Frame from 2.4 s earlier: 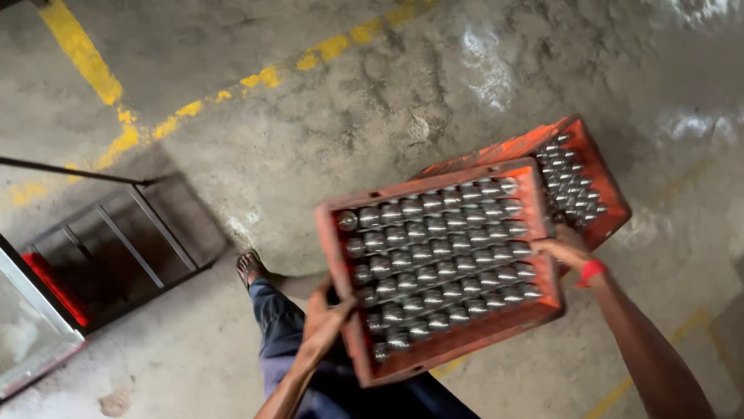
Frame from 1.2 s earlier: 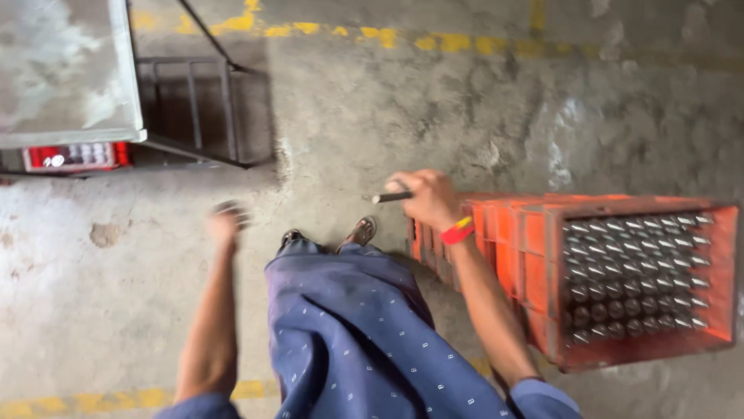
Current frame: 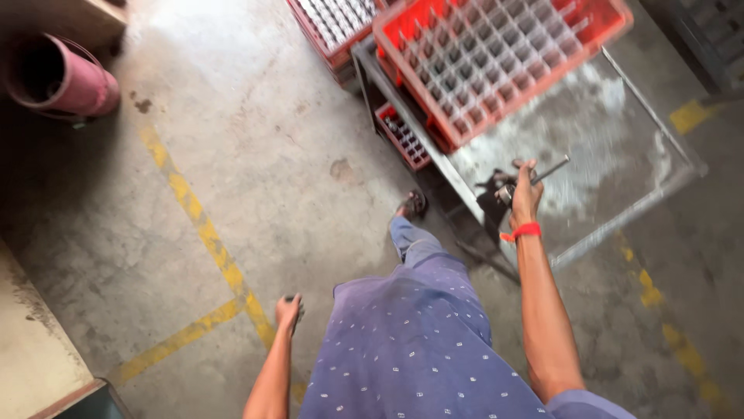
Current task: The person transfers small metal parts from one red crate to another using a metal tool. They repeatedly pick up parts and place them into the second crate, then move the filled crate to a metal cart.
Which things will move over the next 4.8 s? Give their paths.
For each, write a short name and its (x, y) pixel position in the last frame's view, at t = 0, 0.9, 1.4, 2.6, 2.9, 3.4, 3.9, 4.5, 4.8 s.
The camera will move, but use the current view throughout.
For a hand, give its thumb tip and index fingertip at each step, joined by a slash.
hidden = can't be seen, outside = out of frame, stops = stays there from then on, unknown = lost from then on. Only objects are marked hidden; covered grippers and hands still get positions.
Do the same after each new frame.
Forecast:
red crate with divider grid: (498, 56) (595, 176) (591, 188) (581, 257) stops
metal pin gauge with long handle: (529, 183) (612, 266) (610, 270) (393, 126) (353, 113) (337, 63) (350, 64) (369, 70) (331, 88)
small dark metal ring: (294, 304) hidden hidden (250, 207) (240, 102) (213, 126) (214, 140) (235, 131) (262, 74)
left hand: (308, 279)/(307, 287) (485, 182)/(492, 147) (478, 173)/(474, 140) (267, 186)/(266, 195) (257, 92)/(254, 95) (225, 111)/(224, 122) (227, 128)/(223, 140) (245, 124)/(242, 131) (268, 72)/(267, 72)
right hand: (530, 149)/(511, 159) (582, 252)/(584, 253) (605, 248)/(615, 260) (386, 119)/(391, 118) (343, 96)/(350, 105) (323, 41)/(316, 70) (343, 40)/(339, 57) (357, 57)/(366, 64) (326, 70)/(327, 78)

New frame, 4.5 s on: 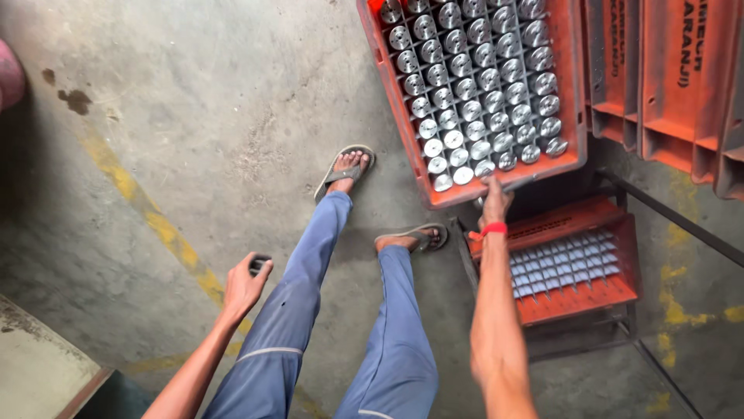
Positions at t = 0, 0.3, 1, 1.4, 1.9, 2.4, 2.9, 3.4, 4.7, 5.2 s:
red crate of steel cylinders: (474, 84) (459, 114) (418, 248) (313, 390) outside outside outside outside stops
metal pin gauge with long handle: (498, 193) (429, 230) hidden hidden outside outside outside outside outside outside
small dark metal ring: (259, 264) (311, 182) hidden hidden hidden hidden hidden hidden hidden hidden
left hand: (276, 253)/(270, 252) (323, 181)/(319, 172) (425, 173)/(416, 153) (205, 281)/(201, 254) outside/(513, 390) outside outside outside outside outside
right hand: (484, 162)/(493, 166) (426, 190)/(423, 194) (406, 294)/(401, 295) outside/(391, 417) outside outside outside outside outside outside

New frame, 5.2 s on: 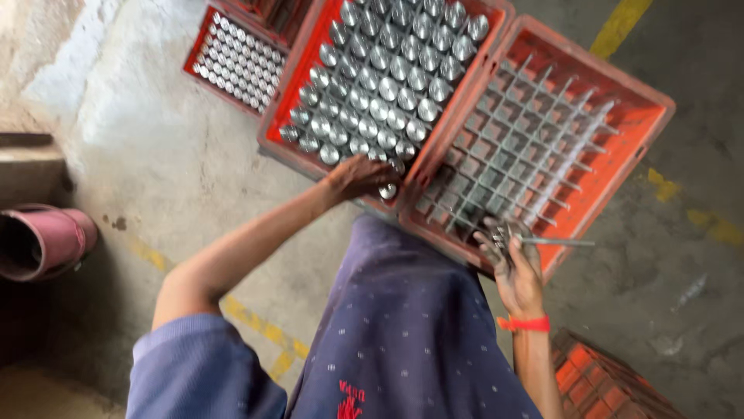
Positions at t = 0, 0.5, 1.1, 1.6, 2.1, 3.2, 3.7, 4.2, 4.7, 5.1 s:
metal pin gauge with long handle: (525, 240) (519, 246) (527, 241) (506, 215) (487, 220) (509, 237) (486, 227) (519, 217) (521, 236) (511, 239)
steel cylinder: (387, 190) (387, 190) (378, 170) (445, 220) (437, 233) (420, 206) stops
steel cylinder: (396, 166) (396, 166) (396, 166) (396, 166) (396, 166) (376, 155) (439, 229) (437, 221) (435, 213) (435, 213)
steel cylinder: (405, 149) (405, 149) (405, 149) (405, 149) (405, 149) (405, 149) (405, 149) (405, 149) (405, 149) (384, 144)
left hand: (388, 189)/(404, 183) (382, 184)/(400, 180) (368, 188)/(377, 157) (452, 231)/(451, 213) (440, 247)/(436, 225) (370, 170)/(372, 141) (443, 243)/(443, 221) (429, 228)/(438, 215) (388, 159)/(389, 138) (386, 157)/(380, 132)
right hand: (515, 237)/(510, 217) (492, 250)/(498, 226) (500, 242)/(507, 222) (474, 233)/(487, 206) (470, 238)/(474, 214) (487, 240)/(494, 223) (460, 242)/(469, 217) (494, 223)/(500, 211) (496, 246)/(507, 230) (488, 244)/(494, 231)

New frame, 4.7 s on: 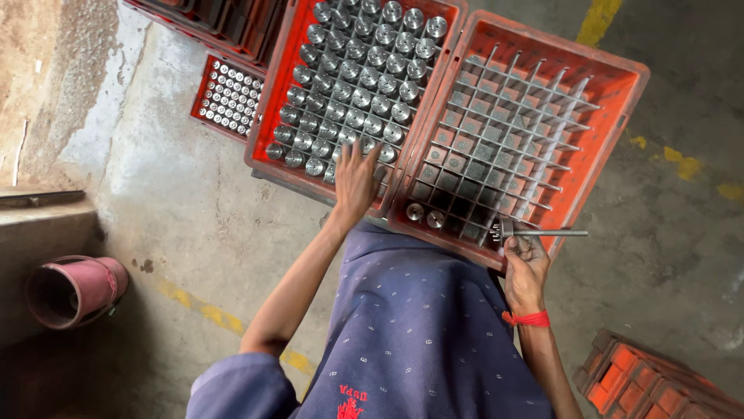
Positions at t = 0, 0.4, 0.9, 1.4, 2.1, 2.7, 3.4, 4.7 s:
metal pin gauge with long handle: (529, 232) (519, 235) (496, 214) (540, 218) (532, 225) (508, 208) (560, 222) (507, 208)
steel cylinder: (385, 152) (369, 152) (445, 224) (449, 224) stops
steel cylinder: (393, 133) (393, 133) (393, 133) (393, 133) (395, 132) (449, 218) hidden (473, 231)
steel cylinder: (401, 112) (401, 112) (401, 112) (401, 112) (401, 112) (401, 112) (401, 112) (434, 206)
left hand: (383, 170)/(381, 150) (376, 166)/(367, 143) (450, 237)/(448, 219) (443, 240)/(454, 222) (402, 141)/(391, 117) (454, 227)/(452, 215) (462, 245)/(479, 230) (441, 211)/(439, 194)
right hand: (504, 245)/(513, 227) (496, 244)/(501, 230) (469, 228)/(475, 208) (512, 230)/(522, 213) (507, 238)/(517, 219) (480, 227)/(487, 205) (528, 233)/(540, 215) (478, 225)/(485, 205)

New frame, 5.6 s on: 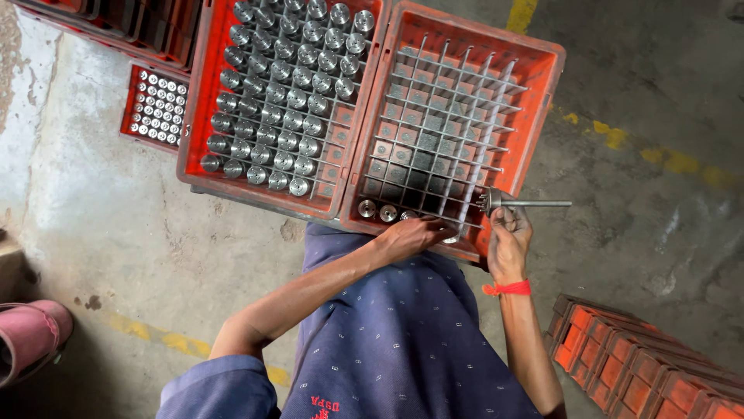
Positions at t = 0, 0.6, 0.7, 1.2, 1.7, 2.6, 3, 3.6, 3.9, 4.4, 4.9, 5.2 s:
metal pin gauge with long handle: (515, 204) (497, 213) (492, 217) (451, 194) (457, 210) (518, 227) (495, 234) (442, 215) (456, 203) (480, 214) (475, 228) (473, 225)
steel cylinder: (344, 87) (347, 86) (341, 88) (384, 200) (413, 230) (470, 234) (470, 234) (470, 234) hidden hidden hidden hidden
steel cylinder: (349, 65) (349, 65) (349, 65) (349, 65) (349, 65) (349, 65) (325, 69) (402, 228) (396, 224) (369, 186) stops
steel cylinder: (356, 43) (356, 43) (356, 43) (356, 43) (356, 43) (356, 43) (356, 43) (356, 43) (356, 43) (356, 43) (352, 46) (327, 64)
left hand: (434, 240)/(457, 227) (357, 93)/(338, 67) (353, 94)/(334, 68) (394, 207)/(392, 193) (422, 249)/(419, 218) (352, 82)/(338, 49) (339, 86)/(325, 61) (407, 245)/(407, 220) (400, 241)/(395, 213) (354, 166)/(362, 151) (361, 56)/(345, 23) (323, 84)/(328, 63)
right hand: (492, 217)/(501, 199) (473, 229)/(482, 212) (470, 231)/(478, 215) (429, 214)/(432, 194) (442, 229)/(446, 206) (496, 232)/(502, 225) (472, 239)/(477, 228) (422, 233)/(424, 208) (439, 220)/(441, 201) (459, 225)/(468, 209) (453, 238)/(460, 223) (452, 235)/(457, 220)

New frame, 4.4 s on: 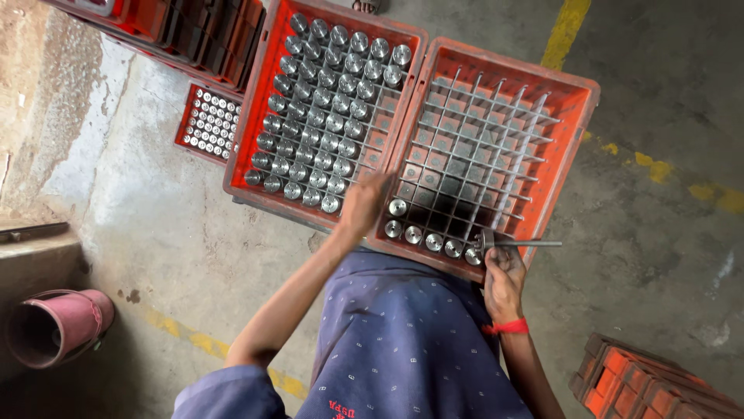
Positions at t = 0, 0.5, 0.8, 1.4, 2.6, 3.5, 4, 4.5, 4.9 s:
metal pin gauge with long handle: (509, 242) (504, 255) (502, 253) (472, 249) (513, 257) (477, 229) (516, 231) (514, 249) (509, 249)
steel cylinder: (393, 74) (392, 76) (368, 94) (430, 256) (421, 215) stops
steel cylinder: (402, 55) (402, 55) (402, 55) (402, 55) (402, 55) (431, 239) (440, 223) stops
steel cylinder: (336, 185) (336, 185) (336, 185) (336, 185) (336, 185) (336, 185) (336, 185) (336, 185) (322, 190)
left hand: (386, 187)/(394, 174) (400, 84)/(386, 55) (363, 111)/(369, 92) (441, 270)/(443, 245) (401, 74)/(393, 43) (435, 251)/(435, 231) (429, 247)/(439, 217) (354, 201)/(349, 186) (334, 201)/(315, 176)
right hand: (487, 252)/(497, 236) (480, 264)/(488, 250) (479, 261)/(485, 246) (449, 264)/(455, 238) (487, 264)/(494, 247) (454, 245)/(461, 223) (489, 243)/(496, 225) (490, 259)/(499, 241) (486, 260)/(491, 242)

